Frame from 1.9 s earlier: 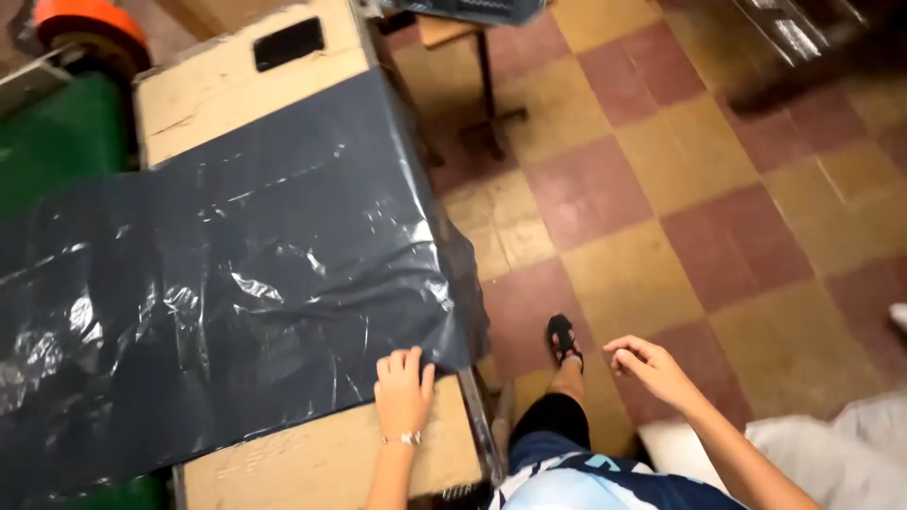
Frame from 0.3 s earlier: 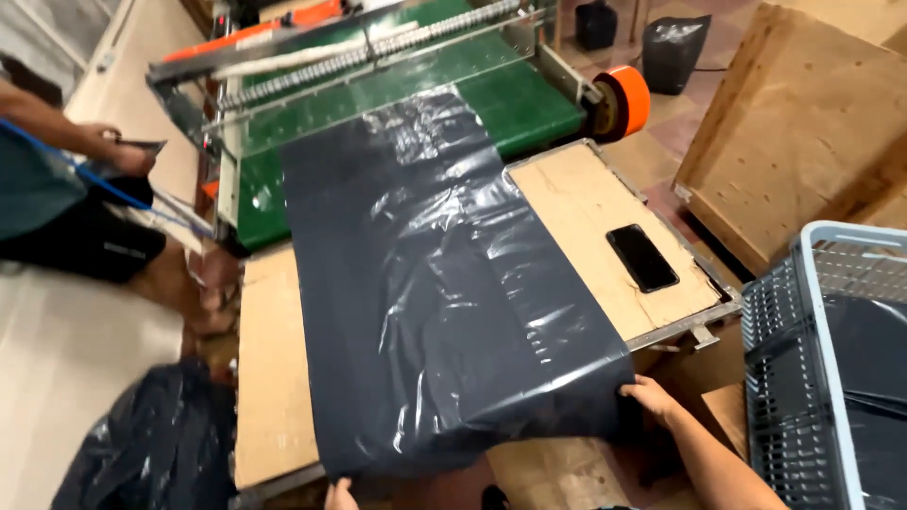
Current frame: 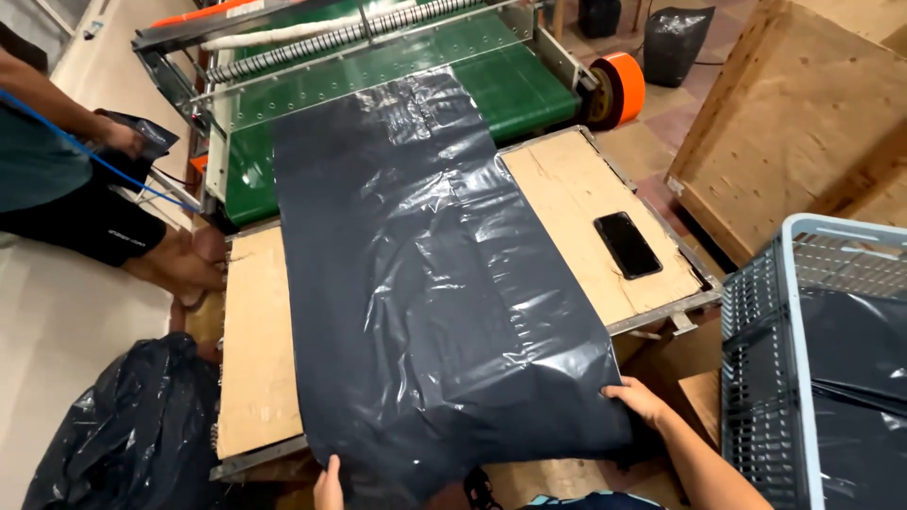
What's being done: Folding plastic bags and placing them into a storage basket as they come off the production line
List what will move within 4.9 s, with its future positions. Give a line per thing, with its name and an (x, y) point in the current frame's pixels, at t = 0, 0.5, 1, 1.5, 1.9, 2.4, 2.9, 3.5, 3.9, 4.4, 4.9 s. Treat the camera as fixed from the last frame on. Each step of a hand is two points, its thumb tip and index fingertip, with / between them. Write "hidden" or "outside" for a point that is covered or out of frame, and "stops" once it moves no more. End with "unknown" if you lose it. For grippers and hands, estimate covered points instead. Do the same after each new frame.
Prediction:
dark gray plastic bag: (425, 269) (428, 327) (414, 313) (390, 231) (390, 226) (408, 268) (411, 257) (413, 242) (418, 249) (417, 263) (428, 283)
left hand: (335, 453)/(342, 470) (265, 491)/(271, 483) (201, 393)/(210, 396) (277, 331)/(276, 358) (283, 348)/(279, 354) (285, 395)/(277, 408) (395, 308)/(382, 276) (342, 243)/(324, 227) (367, 221)/(371, 216) (245, 252)/(291, 253) (276, 271)/(259, 262)
right hand: (602, 391)/(597, 393) (649, 378)/(642, 370) (649, 285)/(663, 289) (547, 243)/(560, 263) (543, 254)/(553, 259) (570, 300)/(583, 306) (423, 293)/(418, 258) (462, 187)/(478, 168) (475, 157)/(486, 148) (499, 180)/(493, 179) (533, 204)/(514, 200)

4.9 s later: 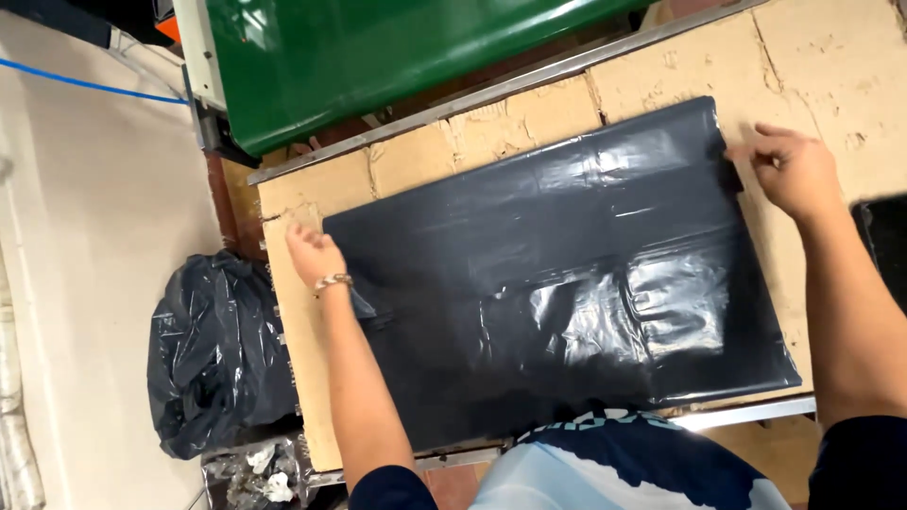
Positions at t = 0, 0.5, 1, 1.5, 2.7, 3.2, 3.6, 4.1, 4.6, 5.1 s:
dark gray plastic bag: (553, 283) (551, 287) (559, 272) (560, 273) (546, 294) (548, 273) (551, 275) (555, 274) (558, 305) (634, 290)
left hand: (332, 231)/(307, 220) (391, 219)/(374, 194) (349, 212)/(345, 210) (330, 209)/(332, 199) (504, 353)/(492, 321) (408, 324)/(360, 312) (518, 268)/(500, 230) (427, 326)/(385, 290) (478, 420)/(470, 418) (501, 271)/(509, 295)
right hand: (757, 163)/(720, 150) (643, 145)/(651, 102) (681, 93)/(698, 96) (688, 96)/(676, 79) (569, 355)/(567, 304) (635, 267)/(664, 214) (499, 260)/(507, 211) (652, 206)/(692, 159) (510, 398)/(493, 361) (626, 364)/(605, 352)

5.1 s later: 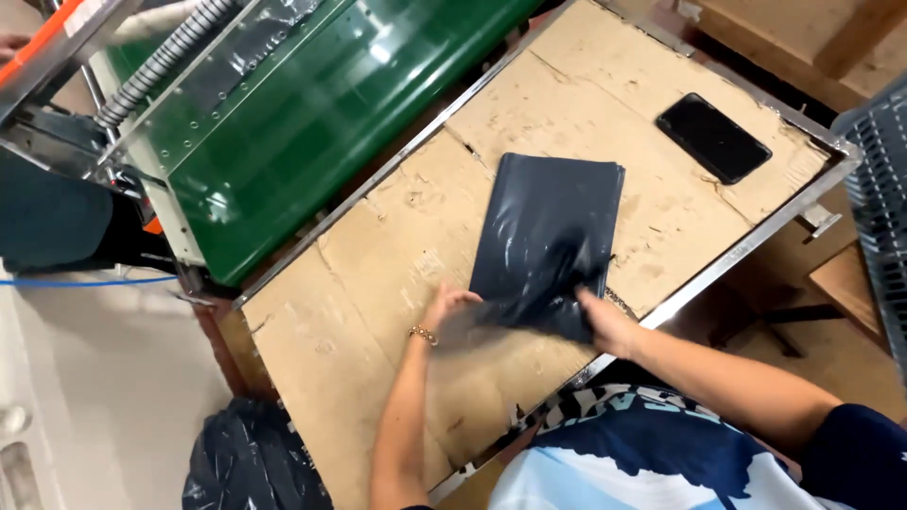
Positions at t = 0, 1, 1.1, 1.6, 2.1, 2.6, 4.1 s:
dark gray plastic bag: (546, 248) (545, 261) (547, 262) (675, 274) outside outside outside
left hand: (447, 285)/(465, 304) (488, 258)/(467, 253) (494, 238)/(470, 236) (633, 267)/(618, 259) (885, 319)/(863, 283) outside (692, 385)/(683, 376)
right hand: (561, 299)/(553, 307) (624, 289)/(631, 283) (636, 285)/(642, 275) (767, 277)/(808, 191) outside outside outside

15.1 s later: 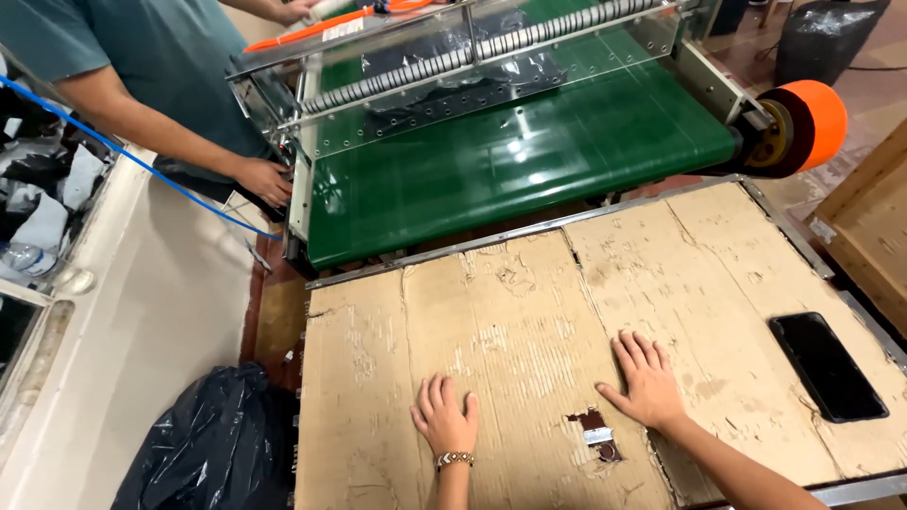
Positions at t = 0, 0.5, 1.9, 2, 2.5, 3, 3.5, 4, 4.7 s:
dark gray plastic bag: (461, 74) (461, 74) (508, 228) (505, 274) (546, 468) outside outside outside outside
left hand: (472, 397)/(450, 379) (494, 335)/(490, 327) (472, 318)/(464, 313) (449, 348)/(448, 339) outside outside outside outside outside
right hand: (596, 386)/(613, 337) (597, 387)/(615, 339) (698, 292)/(662, 293) (707, 312)/(675, 309) (761, 482)/(759, 471) outside outside outside outside

